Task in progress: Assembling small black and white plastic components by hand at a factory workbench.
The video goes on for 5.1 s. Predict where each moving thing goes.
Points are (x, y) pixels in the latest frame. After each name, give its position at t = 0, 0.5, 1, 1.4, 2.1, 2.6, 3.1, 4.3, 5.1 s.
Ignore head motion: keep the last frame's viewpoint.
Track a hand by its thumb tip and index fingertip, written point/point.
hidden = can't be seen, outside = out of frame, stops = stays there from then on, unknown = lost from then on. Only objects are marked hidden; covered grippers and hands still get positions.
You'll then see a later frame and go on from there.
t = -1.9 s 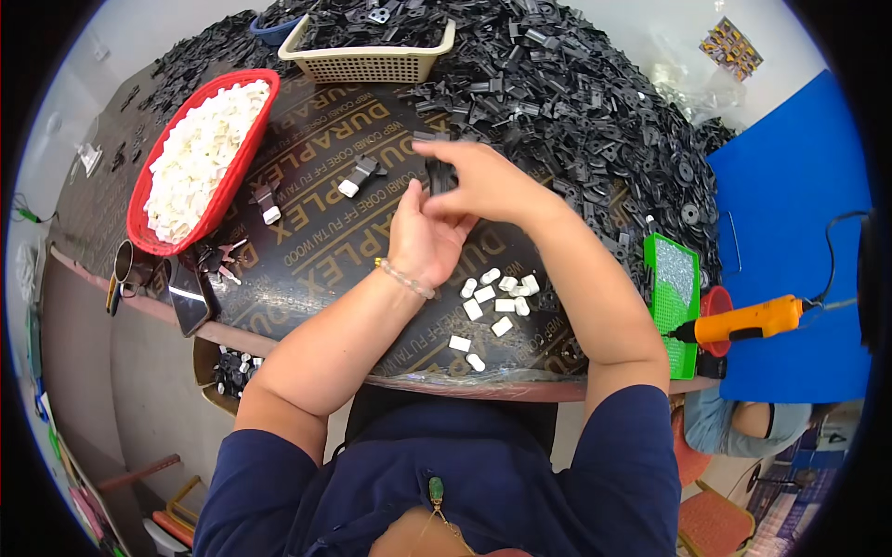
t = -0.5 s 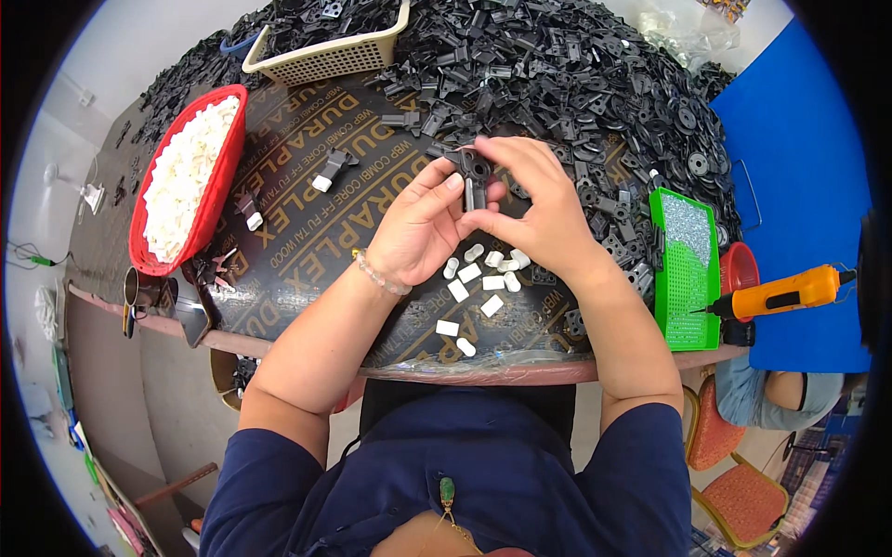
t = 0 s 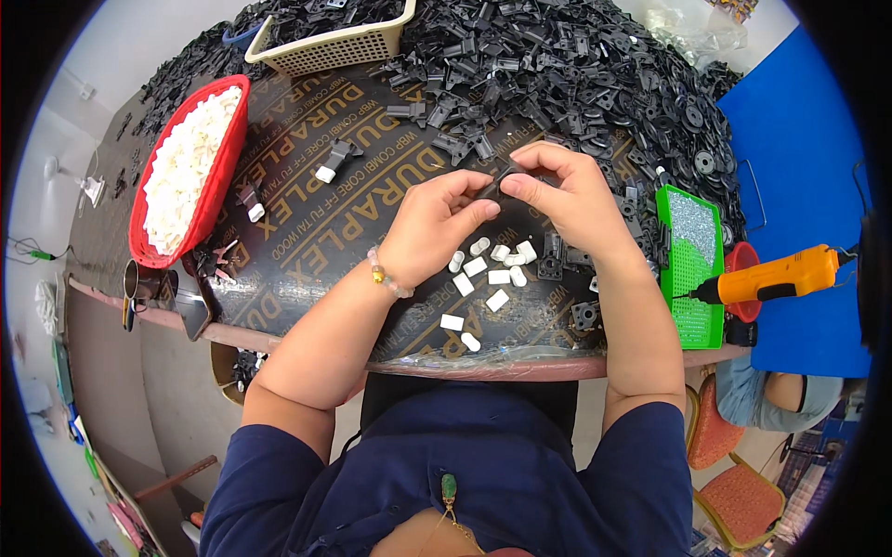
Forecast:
black plastic housing half: (498, 182) (430, 126) (442, 154) (452, 150) (301, 160) (276, 161) stops
black plastic housing half: (506, 177) (433, 124) (440, 151) (449, 147) (301, 158) (277, 158) stops
white plastic cap: (479, 246) (479, 247) (487, 177) (483, 183) (310, 177) (278, 141) stops
black plastic housing half: hidden hidden hidden hidden hidden (430, 163) (463, 176) (490, 178) (430, 129)
black plastic housing half: hidden hidden hidden hidden hidden hidden (535, 156) (499, 171) (428, 125)
left hand: (492, 207)/(494, 186) (437, 158)/(439, 142) (460, 169)/(443, 137) (465, 173)/(452, 131) (384, 146)/(418, 142) (411, 140)/(440, 140) (458, 172)/(464, 150) (484, 195)/(486, 175) (429, 150)/(418, 128)
right hand: (508, 185)/(509, 175) (490, 251)/(477, 234) (485, 183)/(487, 165) (476, 198)/(486, 150) (305, 169)/(323, 109) (446, 161)/(428, 136) (537, 182)/(525, 145) (509, 179)/(504, 155) (460, 264)/(446, 255)

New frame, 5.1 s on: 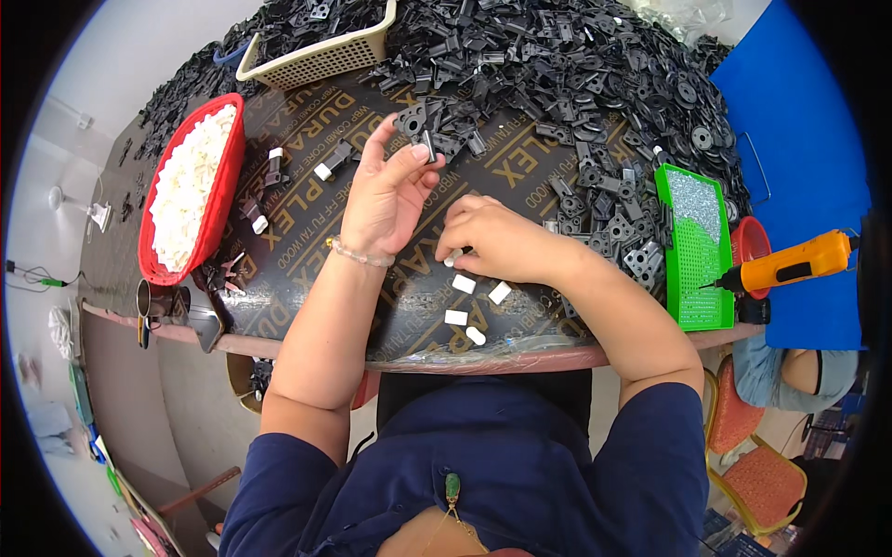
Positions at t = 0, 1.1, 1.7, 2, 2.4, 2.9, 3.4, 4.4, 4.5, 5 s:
black plastic housing half: (417, 130) (406, 120) (275, 229) stops
black plastic housing half: (414, 125) (406, 116) (276, 226) stops
white plastic cap: (452, 258) (408, 151) (258, 231) stops
black plastic housing half: hidden hidden (456, 130) (452, 180) (466, 188) (466, 184) (460, 164) (471, 167) (471, 163) (418, 138)
black plastic housing half: hidden hidden hidden hidden (546, 125) (490, 154) (472, 157) (481, 159) (478, 156) (415, 134)
white plastic cap: (476, 255) (476, 255) (476, 255) (476, 255) (476, 255) (476, 255) (476, 255) (476, 255) (476, 255) (470, 185)
left hand: (418, 150)/(406, 129) (386, 152)/(424, 124) (390, 154)/(407, 146) (439, 161)/(457, 152) (447, 167)/(468, 162) (458, 176)/(472, 167) (447, 167)/(457, 154) (467, 186)/(467, 172) (462, 181)/(462, 168) (420, 154)/(414, 133)
right hand: (460, 260)/(445, 252) (389, 184)/(388, 108) (468, 154)/(467, 124) (462, 189)/(454, 144) (546, 139)/(541, 126) (490, 172)/(489, 128) (479, 171)/(478, 133) (487, 173)/(486, 163) (481, 174)/(483, 164) (469, 205)/(462, 182)

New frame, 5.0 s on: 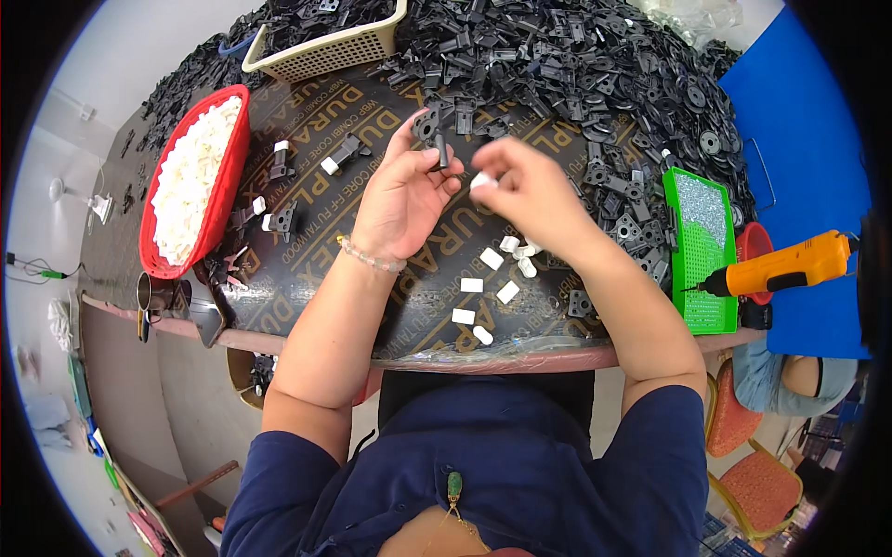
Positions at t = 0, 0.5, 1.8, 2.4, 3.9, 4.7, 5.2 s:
black plastic housing half: (432, 134) (436, 149) (305, 157) stops
black plastic housing half: (429, 130) (434, 148) (304, 155) stops
white plastic cap: (482, 182) (482, 166) (313, 171) stops
black plastic housing half: hidden hidden (439, 162) (470, 168) (488, 165) (431, 125) (430, 145)
black plastic housing half: hidden hidden hidden (558, 140) (495, 160) (428, 120) (425, 142)
white plastic cap: (509, 244) (509, 244) (509, 244) (509, 244) (509, 244) (493, 212) (485, 156)
white plastic cap: (524, 252) (524, 252) (524, 252) (524, 252) (524, 252) (502, 229) (473, 200)
left hand: (433, 150)/(427, 128) (464, 162)/(434, 135) (414, 149)/(460, 152) (463, 163)/(473, 153) (482, 180)/(481, 159) (426, 139)/(438, 139) (448, 153)/(433, 133)
right hand: (480, 203)/(474, 179) (483, 168)/(485, 153) (472, 154)/(448, 137) (556, 150)/(561, 136) (506, 149)/(503, 120) (497, 226)/(494, 212) (482, 169)/(485, 150)

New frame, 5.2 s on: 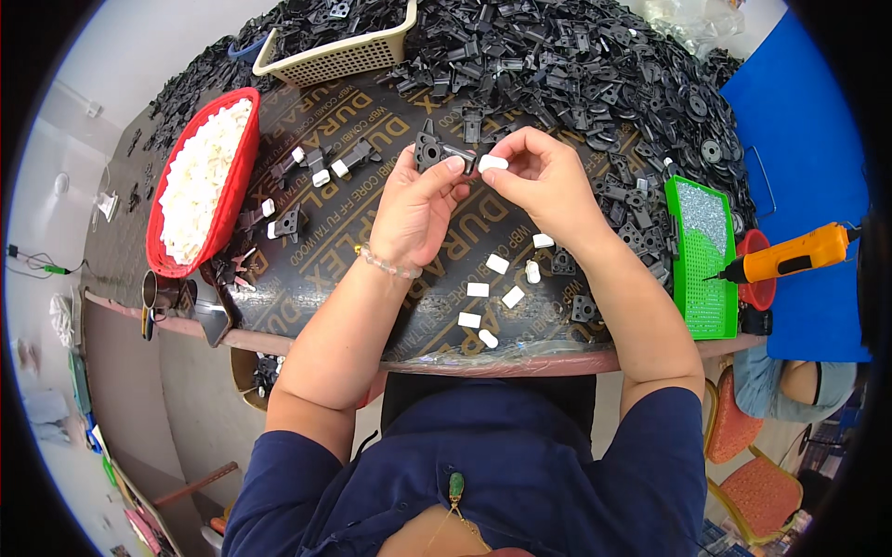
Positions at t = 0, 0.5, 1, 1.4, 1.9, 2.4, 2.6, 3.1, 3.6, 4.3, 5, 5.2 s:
black plastic housing half: (438, 152) (435, 153) (468, 150) (328, 149) (300, 188) stops
black plastic housing half: (433, 149) (431, 150) (471, 145) (328, 146) (299, 185) stops
white plastic cap: (492, 164) (481, 164) (474, 186) (336, 164) (315, 204) stops
black plastic housing half: hidden hidden hidden hidden (481, 164) (475, 175) (473, 173) (485, 177) (499, 172) (392, 104) (431, 146) (435, 148)
black plastic housing half: hidden hidden hidden hidden hidden (594, 181) (590, 156) (518, 167) (509, 165) (393, 99) (426, 145) (431, 145)
white plastic cap: (479, 206) (450, 179) (423, 153) (423, 153) (423, 153) (423, 153) (423, 153) (423, 153) (423, 153) (423, 153) (476, 157) (476, 162)
left hand: (456, 160)/(441, 141) (461, 163)/(432, 131) (458, 158)/(471, 138) (440, 170)/(463, 167) (437, 158)/(450, 151) (470, 166)/(475, 157) (470, 169)/(474, 159) (479, 175)/(485, 158) (494, 189)/(503, 167) (402, 129)/(400, 118) (449, 155)/(428, 137) (456, 158)/(434, 137)
right hand: (488, 176)/(492, 158) (481, 165)/(483, 159) (464, 196)/(461, 108) (334, 147)/(352, 79) (483, 174)/(457, 125) (602, 184)/(609, 173) (589, 168)/(591, 157) (516, 185)/(511, 140) (509, 187)/(504, 143) (418, 114)/(418, 110) (477, 160)/(467, 145) (482, 168)/(473, 149)

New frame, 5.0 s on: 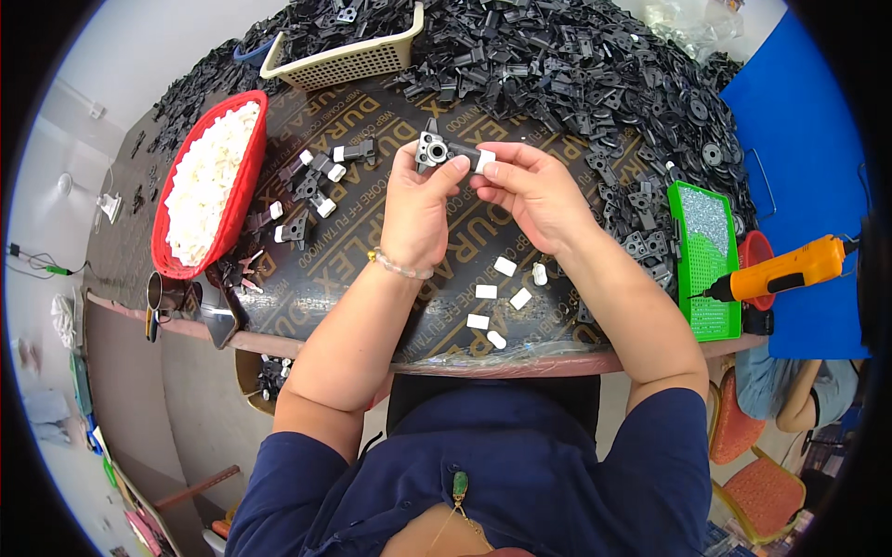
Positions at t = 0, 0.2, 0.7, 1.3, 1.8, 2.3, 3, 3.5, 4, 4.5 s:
black plastic housing half: (440, 150) (445, 152) (417, 136) (354, 190) stops
black plastic housing half: (436, 149) (441, 149) (419, 132) (351, 187) stops
white plastic cap: (485, 162) (485, 167) (411, 161) (371, 208) stops
black plastic housing half: hidden hidden hidden (514, 165) (516, 192) (532, 230) (495, 169) (504, 169) (503, 198) (474, 152)
black plastic housing half: hidden hidden hidden hidden hidden (587, 130) (528, 158) (515, 172) (512, 193) (474, 148)
left hand: (459, 159)/(438, 142) (467, 162)/(445, 141) (416, 149)/(460, 145) (450, 164)/(458, 155) (505, 192)/(514, 174) (524, 244)/(531, 220) (476, 171)/(491, 155) (490, 180)/(510, 168) (503, 211)/(505, 195) (468, 169)/(478, 162)
right hand: (487, 164)/(476, 149) (491, 173)/(482, 154) (406, 184)/(404, 122) (519, 172)/(517, 153) (527, 197)/(509, 173) (585, 165)/(587, 149) (512, 176)/(515, 130) (512, 188)/(512, 144) (522, 183)/(519, 159) (556, 261)/(547, 233)

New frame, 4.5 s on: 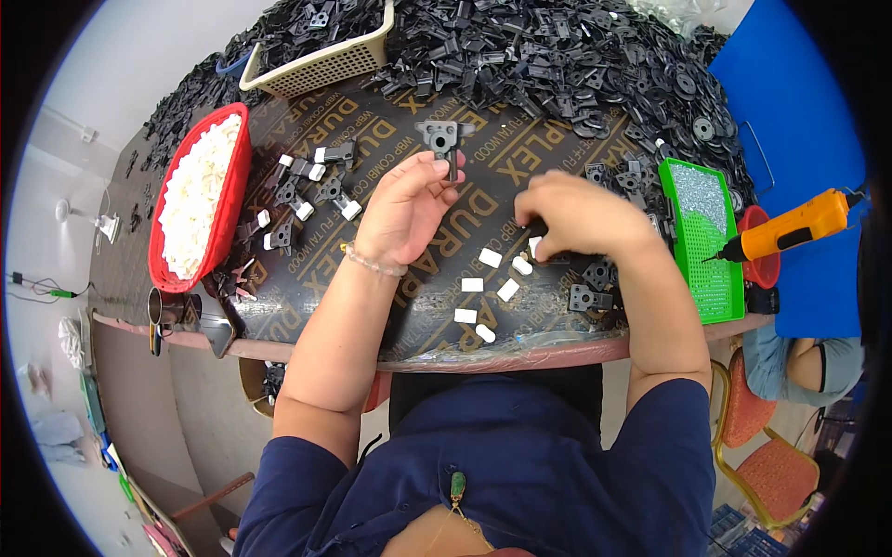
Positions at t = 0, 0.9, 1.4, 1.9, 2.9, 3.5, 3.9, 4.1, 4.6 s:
black plastic housing half: (442, 143) (430, 153) (446, 121) (304, 245) stops
black plastic housing half: (442, 139) (424, 151) (447, 116) (301, 242) stops
white plastic cap: (535, 246) (473, 164) (456, 152) (318, 260) stops
black plastic housing half: hidden hidden hidden hidden (474, 177) (464, 168) (475, 160) (484, 162) (476, 159)
black plastic housing half: hidden hidden hidden hidden (551, 161) (480, 165) (485, 161) (491, 160) (477, 154)
left hand: (442, 162)/(452, 154) (451, 164)/(427, 131) (397, 140)/(464, 141) (381, 152)/(420, 148) (471, 175)/(469, 157) (457, 167)/(460, 150) (473, 175)/(483, 152) (483, 190)/(484, 171) (469, 182)/(466, 175)
right hand: (544, 248)/(533, 220) (471, 172)/(474, 152) (439, 186)/(426, 102) (355, 128)/(353, 87) (546, 175)/(548, 154) (484, 204)/(478, 140) (485, 198)/(478, 134) (490, 177)/(486, 147) (486, 205)/(489, 183)

